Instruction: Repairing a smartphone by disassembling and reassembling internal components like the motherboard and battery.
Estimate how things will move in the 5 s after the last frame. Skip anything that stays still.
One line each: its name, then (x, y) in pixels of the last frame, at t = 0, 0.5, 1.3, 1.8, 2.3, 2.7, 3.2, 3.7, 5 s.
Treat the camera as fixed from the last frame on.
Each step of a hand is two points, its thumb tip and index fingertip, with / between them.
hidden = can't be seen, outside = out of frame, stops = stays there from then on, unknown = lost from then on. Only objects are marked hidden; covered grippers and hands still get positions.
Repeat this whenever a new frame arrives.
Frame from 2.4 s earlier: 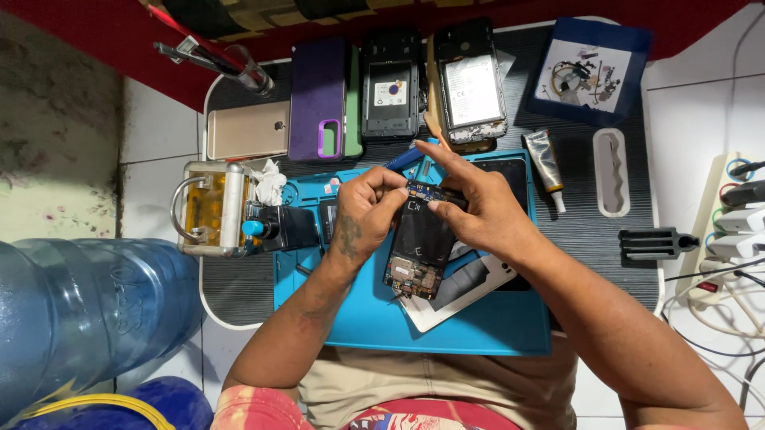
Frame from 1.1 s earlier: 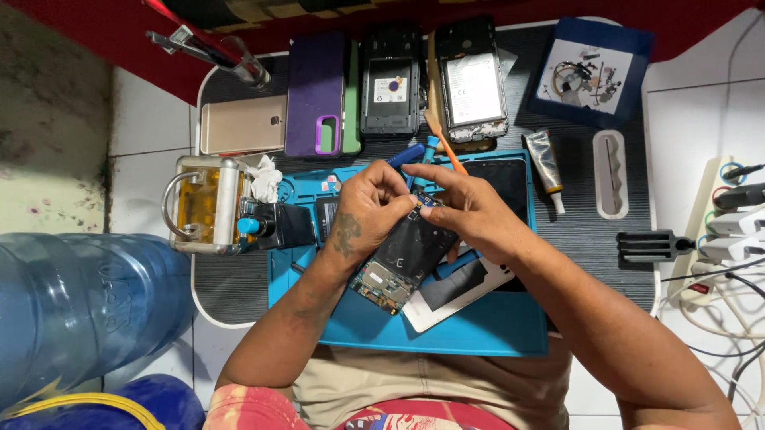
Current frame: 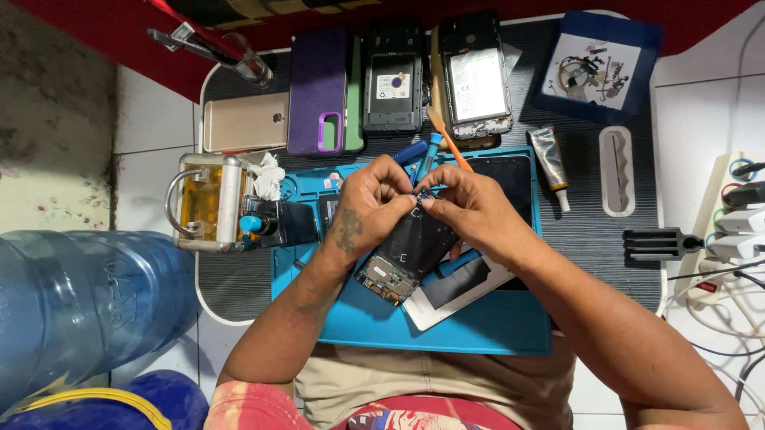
opened smartphone with exposed motherboard: (408, 248) (410, 246) (410, 251) (410, 249) (410, 249) (408, 253) (408, 255) (406, 249) (391, 158)
left hand: (410, 199)/(411, 189) (412, 201)/(415, 202) (414, 202)/(414, 206) (415, 199)/(413, 204) (414, 200)/(411, 205) (416, 202)/(412, 206) (408, 190)/(413, 202) (393, 169)/(425, 187) (353, 149)/(387, 143)
right hand: (424, 204)/(417, 195) (426, 205)/(422, 199) (430, 208)/(423, 206) (427, 207)/(423, 204) (426, 207)/(421, 203) (424, 211)/(420, 206) (422, 210)/(420, 205) (427, 196)/(425, 191) (487, 136)/(465, 139)

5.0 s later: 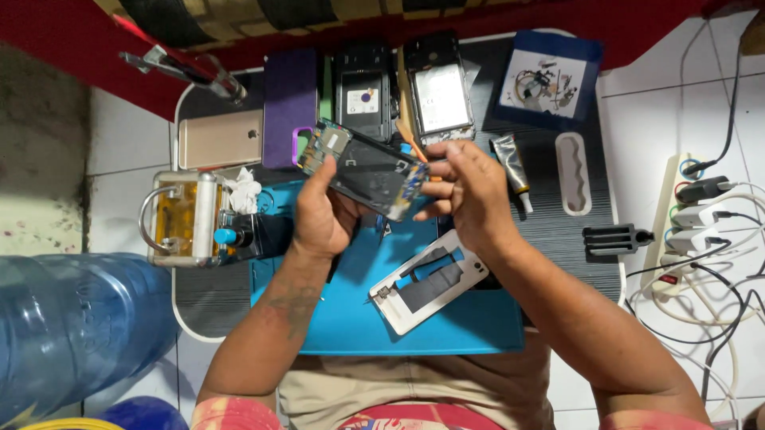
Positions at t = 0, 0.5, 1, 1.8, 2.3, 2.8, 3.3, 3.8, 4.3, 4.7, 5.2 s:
opened smartphone with exposed motherboard: (365, 170) (334, 160) (334, 196) (341, 213) (341, 212) (335, 212) (333, 213) (363, 207) (378, 209) (378, 191) (367, 177)
black phone battery: hidden hidden hidden hidden hidden hidden (366, 151) (420, 138) (422, 152) (413, 163) (395, 174)
left hand: (328, 162)/(360, 155) (292, 145)/(320, 132) (303, 157)/(331, 148) (299, 165)/(330, 148) (292, 161)/(315, 140) (290, 160)/(311, 136) (293, 163)/(313, 139) (330, 155)/(353, 146) (348, 160)/(379, 157) (330, 157)/(362, 159) (325, 155)/(351, 164)
right hand: (451, 146)/(433, 148) (419, 170)/(414, 159) (385, 217)/(378, 211) (326, 208)/(327, 219) (323, 201)/(331, 186) (336, 205)/(342, 194) (358, 169)/(356, 154) (428, 140)/(437, 104) (433, 155)/(447, 122) (421, 171)/(429, 121) (413, 177)/(420, 154)

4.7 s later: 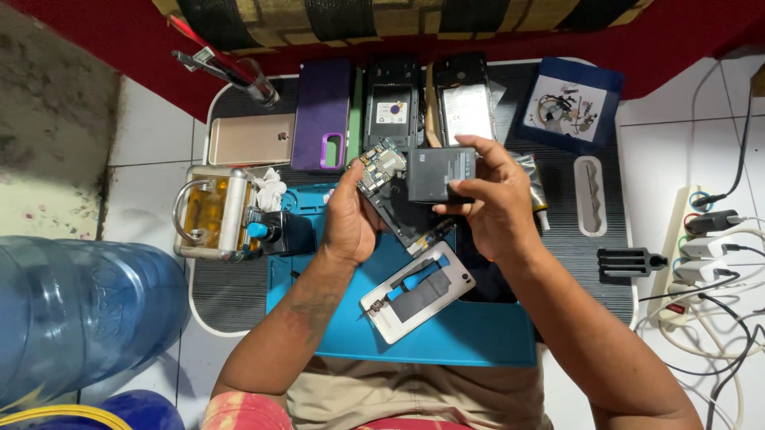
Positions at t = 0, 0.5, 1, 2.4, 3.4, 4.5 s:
opened smartphone with exposed motherboard: (402, 201) (393, 186) (395, 184) (399, 190) stops
black phone battery: (441, 176) (421, 185) (414, 189) (410, 198) stops
left hand: (358, 164)/(388, 169) (356, 162)/(378, 172) (369, 171)/(371, 169) (385, 187)/(378, 172) (406, 209)/(372, 142) (421, 209)/(373, 138)
right hand: (450, 183)/(460, 136) (440, 188)/(448, 168) (429, 190)/(432, 179) (436, 218)/(416, 179) (427, 208)/(417, 166) (429, 209)/(411, 169)

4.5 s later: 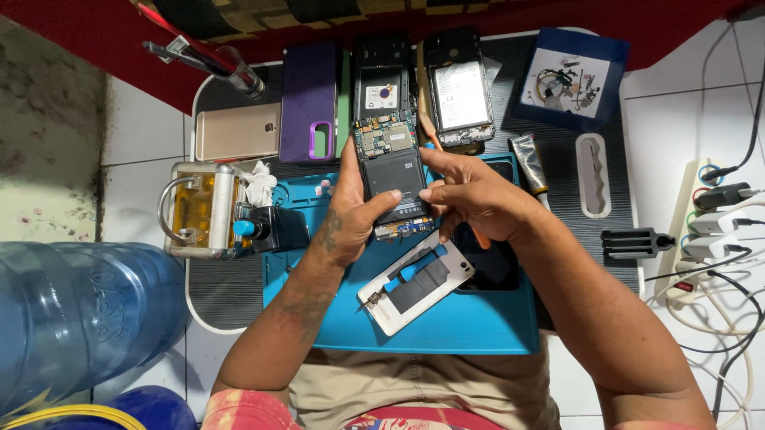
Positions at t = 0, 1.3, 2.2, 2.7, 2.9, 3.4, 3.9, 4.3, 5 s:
opened smartphone with exposed motherboard: (393, 177) (401, 186) (394, 193) (393, 193) (393, 195) (397, 190) stops
black phone battery: (397, 186) (403, 199) (400, 207) (399, 207) (400, 209) (401, 205) stops
left hand: (414, 196)/(360, 123) (411, 190)/(381, 138) (387, 165)/(376, 153) (386, 166)/(367, 137) (387, 166)/(365, 134) (391, 172)/(377, 137) (396, 171)/(394, 174) (390, 172)/(396, 166) (395, 174)/(390, 168)
right hand: (422, 195)/(402, 154) (410, 183)/(402, 181) (409, 194)/(401, 187) (406, 195)/(398, 184) (407, 196)/(399, 186) (403, 181)/(394, 175) (415, 169)/(413, 182) (420, 169)/(421, 184) (399, 180)/(399, 178)

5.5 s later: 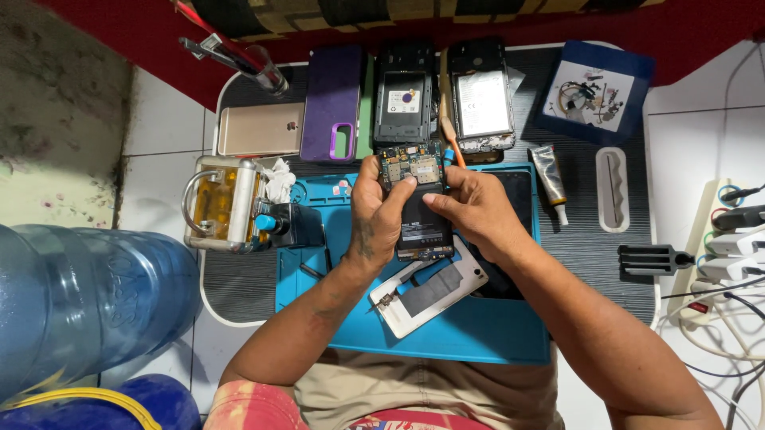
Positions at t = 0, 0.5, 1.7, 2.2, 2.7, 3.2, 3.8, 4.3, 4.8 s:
opened smartphone with exposed motherboard: (416, 202) (418, 201) (417, 202) (416, 202) (416, 202) (418, 198) (427, 188) (422, 193) (414, 201)
black phone battery: (421, 217) (423, 216) (422, 218) (421, 218) (421, 219) (423, 214) (428, 203) (423, 209) (417, 216)
left hand: (416, 174)/(407, 167) (406, 174)/(377, 132) (408, 190)/(391, 137) (409, 183)/(391, 142) (415, 182)/(391, 145) (403, 185)/(382, 135) (419, 189)/(419, 186) (416, 184)/(410, 173) (415, 180)/(408, 170)
right hand: (409, 191)/(420, 195) (413, 191)/(428, 198) (415, 192)/(432, 200) (420, 196)/(434, 204) (426, 199)/(441, 208) (416, 188)/(422, 184) (440, 177)/(430, 156) (420, 189)/(421, 171) (416, 200)/(417, 184)

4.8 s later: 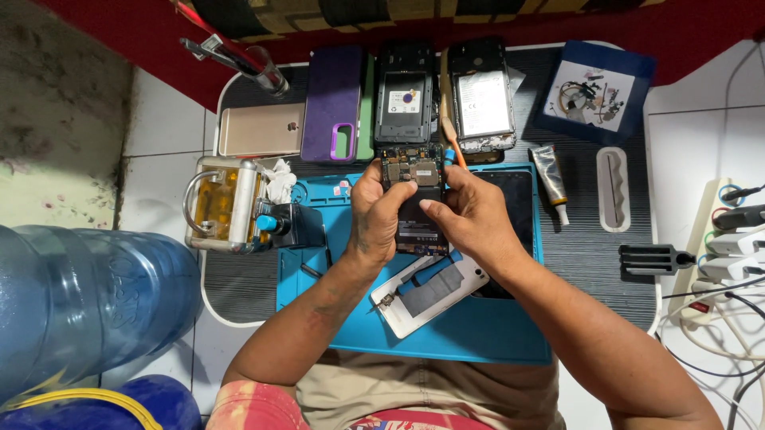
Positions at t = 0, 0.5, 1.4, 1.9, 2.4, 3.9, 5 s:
opened smartphone with exposed motherboard: (416, 201) (416, 200) (416, 202) (417, 201) (417, 201) (428, 177) (398, 166)
black phone battery: (418, 216) (418, 216) (419, 217) (421, 217) (422, 217) (430, 188) (402, 179)
left hand: (417, 180)/(409, 170) (414, 178)/(407, 171) (414, 179)/(407, 173) (415, 176)/(407, 172) (417, 174)/(408, 169) (418, 176)/(420, 170) (402, 165)/(400, 148)
right hand: (417, 200)/(418, 184) (422, 203)/(419, 184) (420, 201)/(419, 183) (424, 199)/(421, 182) (422, 199)/(419, 157) (436, 184)/(428, 140) (447, 177)/(447, 129)

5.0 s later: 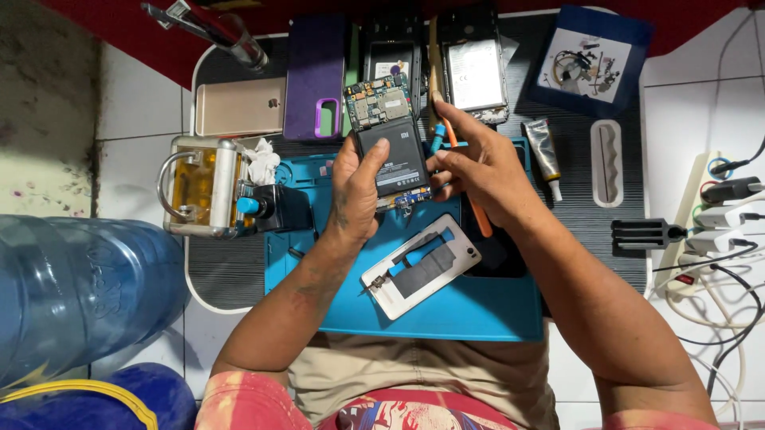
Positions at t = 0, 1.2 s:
opened smartphone with exposed motherboard: (387, 143) (348, 115)
black phone battery: (392, 156) (357, 129)
left hand: (391, 141)/(389, 124) (332, 129)/(323, 105)
right hand: (438, 154)/(438, 103) (417, 178)/(416, 162)

